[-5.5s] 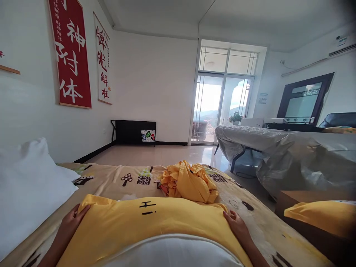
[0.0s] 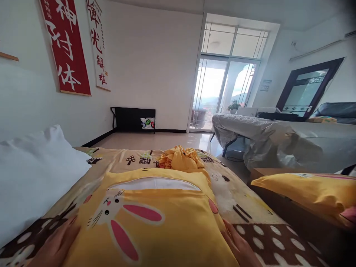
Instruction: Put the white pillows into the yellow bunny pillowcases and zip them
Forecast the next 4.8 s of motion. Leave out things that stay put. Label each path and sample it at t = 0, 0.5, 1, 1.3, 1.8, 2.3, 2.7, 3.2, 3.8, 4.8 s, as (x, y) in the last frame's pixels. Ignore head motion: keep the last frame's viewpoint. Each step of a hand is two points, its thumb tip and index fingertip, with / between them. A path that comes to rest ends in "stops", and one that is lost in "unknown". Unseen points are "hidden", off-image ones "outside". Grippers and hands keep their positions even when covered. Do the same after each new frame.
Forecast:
yellow bunny pillowcase with white pillow inside: (153, 219) (151, 229) (157, 223) (158, 210) (154, 202) stops
right hand: (224, 231)/(218, 222) (245, 244)/(242, 242) (219, 208)/(214, 202) (181, 197)/(182, 206) (215, 184)/(212, 189) (202, 192)/(205, 199) (204, 199)/(204, 200) (204, 197)/(205, 199) (204, 196)/(206, 199) (208, 193)/(209, 199)

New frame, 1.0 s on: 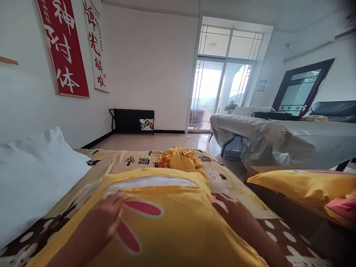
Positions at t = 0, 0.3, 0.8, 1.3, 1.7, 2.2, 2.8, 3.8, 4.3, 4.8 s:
yellow bunny pillowcase with white pillow inside: (156, 219) (157, 208) (153, 200) (150, 202) (150, 202) (150, 201) (150, 201) (151, 200) (151, 200) (159, 199)
left hand: (132, 205)/(142, 199) (176, 191)/(178, 194) (180, 195)/(178, 204) (181, 200)/(179, 203) (176, 202)/(181, 205) (177, 201)/(181, 202) (179, 200)/(181, 203) (186, 205)/(193, 203) (182, 205)/(187, 211) (185, 198)/(186, 203)
right hand: (214, 203)/(210, 199) (179, 194)/(180, 203) (211, 181)/(209, 186) (199, 190)/(202, 196) (201, 196)/(201, 197) (201, 195)/(202, 196) (201, 194)/(203, 196) (205, 190)/(206, 196) (205, 188)/(206, 194) (203, 187)/(203, 193)

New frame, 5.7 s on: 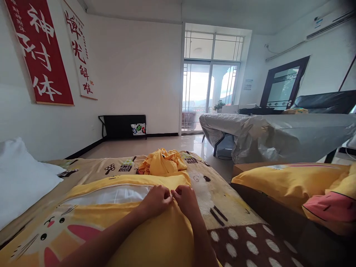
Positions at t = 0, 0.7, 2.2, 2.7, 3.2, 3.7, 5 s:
left hand: (170, 197)/(169, 204) (170, 195)/(170, 199) (172, 194)/(173, 195) (171, 194)/(171, 196) (168, 192)/(170, 194) (164, 189)/(166, 191) (166, 193)/(166, 198)
right hand: (173, 191)/(174, 197) (173, 189)/(173, 195) (176, 202)/(173, 198) (174, 200)/(171, 196) (167, 200)/(161, 204) (165, 199)/(163, 202) (166, 189)/(170, 198)

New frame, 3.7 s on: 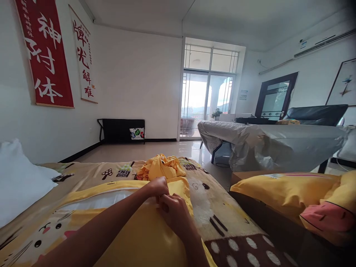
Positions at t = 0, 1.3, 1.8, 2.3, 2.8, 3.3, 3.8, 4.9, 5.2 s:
yellow bunny pillowcase with white pillow inside: (121, 224) (119, 225) (119, 225) (119, 225) (120, 226) (120, 227) (123, 228) (115, 226) (114, 221)
left hand: (164, 196)/(166, 198) (166, 200)/(166, 206) (167, 203)/(168, 208) (168, 204)/(168, 209) (156, 199)/(156, 203) (154, 197)/(154, 202) (151, 200)/(152, 204) (124, 205)/(120, 211) (102, 201)/(98, 209)
right hand: (165, 207)/(163, 210) (165, 197)/(170, 206) (166, 207)/(169, 207) unknown

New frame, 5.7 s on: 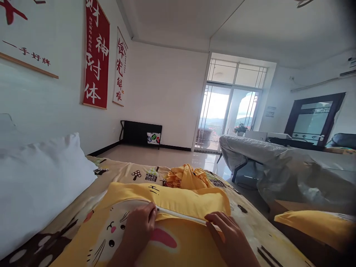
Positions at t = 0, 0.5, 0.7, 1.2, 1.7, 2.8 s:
yellow bunny pillowcase with white pillow inside: (161, 228) (154, 238) (157, 237) (162, 235) (164, 241) (148, 264)
left hand: (153, 209)/(155, 216) (154, 212)/(156, 220) (155, 214)/(155, 223) (141, 212)/(141, 221) (117, 221)/(108, 236) outside
right hand: (205, 222)/(202, 223) (159, 215)/(155, 217) (161, 217)/(157, 223) (165, 216)/(161, 227) (169, 231)/(167, 244) outside

